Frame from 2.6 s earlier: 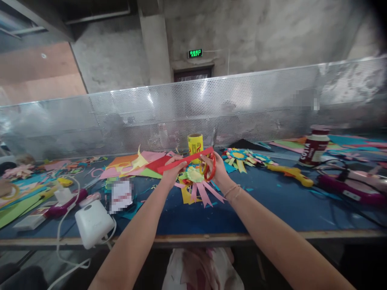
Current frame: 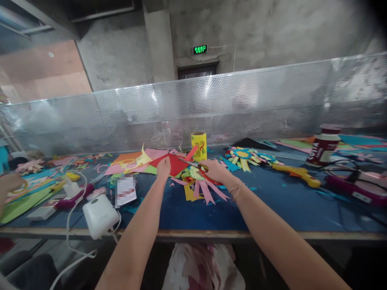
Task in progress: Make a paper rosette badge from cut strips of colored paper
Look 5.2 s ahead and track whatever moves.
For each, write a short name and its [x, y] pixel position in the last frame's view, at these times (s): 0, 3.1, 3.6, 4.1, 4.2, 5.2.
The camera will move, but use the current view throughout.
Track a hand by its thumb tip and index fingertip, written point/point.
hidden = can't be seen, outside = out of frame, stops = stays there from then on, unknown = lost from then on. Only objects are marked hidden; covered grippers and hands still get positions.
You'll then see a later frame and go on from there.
red paper strip: [190, 154] [188, 161] [192, 165] [195, 167] stops
red and yellow handled scissors: [200, 168] [228, 177] stops
yellow hot glue gun: [297, 172] [284, 168] [264, 128] [222, 148] stops
left hand: [171, 157]/[171, 161] [189, 164]/[188, 162] [194, 169]/[192, 170] stops
right hand: [198, 171]/[198, 168] [284, 169]/[290, 171] [251, 135]/[266, 133] [222, 155]/[227, 150] stops

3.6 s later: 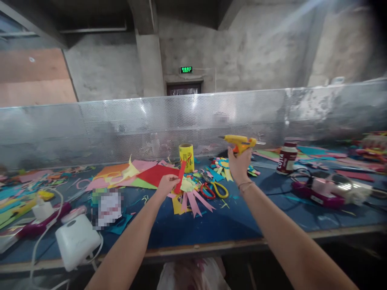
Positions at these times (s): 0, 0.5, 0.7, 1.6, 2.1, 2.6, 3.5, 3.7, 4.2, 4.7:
yellow hot glue gun: [240, 143] [207, 161] [207, 161] [207, 160] [213, 159] [232, 174] [239, 180] stops
left hand: [182, 181]/[180, 182] [183, 183]/[183, 184] [183, 183]/[183, 184] [181, 183]/[181, 183] [181, 179]/[179, 180] [177, 175]/[176, 175] [179, 173]/[177, 174] [179, 173]/[177, 173] [182, 176]/[182, 176] [184, 179]/[185, 178]
right hand: [231, 148]/[243, 147] [207, 166]/[212, 161] [207, 167]/[212, 161] [209, 167]/[212, 161] [209, 166]/[219, 162] [234, 169]/[239, 167] [181, 191]/[178, 192] [181, 188]/[179, 190] [186, 177]/[188, 178] [188, 174]/[190, 177]

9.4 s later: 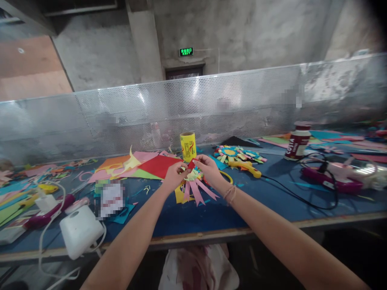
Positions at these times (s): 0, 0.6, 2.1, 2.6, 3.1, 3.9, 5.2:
red paper strip: [191, 165] [191, 166] [177, 160] [169, 162] [178, 162] [183, 168] [176, 158]
yellow hot glue gun: [246, 167] [246, 167] [246, 167] [238, 165] [225, 160] [203, 152] hidden
left hand: [190, 170]/[188, 170] [191, 170]/[187, 171] [178, 160]/[176, 162] [167, 157]/[169, 161] [177, 162]/[174, 165] [183, 168]/[181, 172] [179, 163]/[176, 165]
right hand: [193, 161]/[195, 161] [193, 161]/[195, 162] [215, 159]/[218, 153] [233, 165]/[240, 166] unknown

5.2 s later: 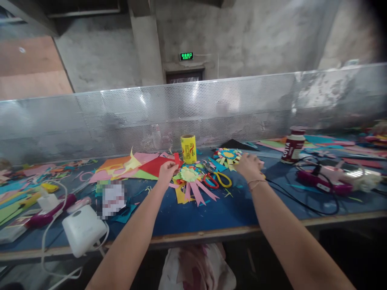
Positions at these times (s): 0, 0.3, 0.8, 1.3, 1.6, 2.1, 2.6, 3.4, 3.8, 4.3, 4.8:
red paper strip: [177, 160] [182, 161] [201, 157] [207, 153] [211, 151] [207, 154] [201, 166] [201, 169] [203, 163] [202, 163] [202, 170]
paper rosette with pink tails: [190, 176] [190, 176] [190, 176] [190, 173] [191, 171] [187, 175] [187, 176] [189, 176] [189, 172] [189, 167] [188, 161]
left hand: [181, 164]/[177, 166] [186, 167]/[182, 169] [184, 175]/[175, 171] [184, 176]/[181, 162] [184, 172]/[178, 156] [183, 168]/[179, 157] [184, 169]/[180, 158] [186, 170]/[182, 159] [186, 170]/[182, 159] [184, 167]/[181, 163] [179, 163]/[179, 164]

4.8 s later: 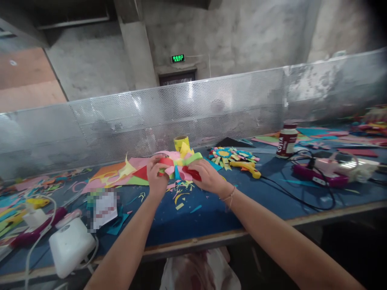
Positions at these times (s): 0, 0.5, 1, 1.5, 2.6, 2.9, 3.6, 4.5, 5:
paper rosette with pink tails: [178, 164] [179, 163] [177, 163] [180, 166] [179, 172] [177, 172] [178, 172] [180, 169] [181, 165]
left hand: [169, 167]/[170, 168] [173, 169]/[172, 171] [172, 168]/[171, 169] [173, 167]/[172, 166] [181, 173]/[169, 160] [180, 173]/[170, 160] [179, 173]/[169, 161] [182, 172]/[172, 164] unknown
right hand: [191, 176]/[187, 170] [193, 175]/[188, 169] [190, 176]/[184, 169] [193, 172]/[192, 163] [191, 164]/[191, 162] [191, 164]/[190, 165] [187, 174]/[186, 166] [183, 171]/[189, 162] [193, 168]/[190, 164]

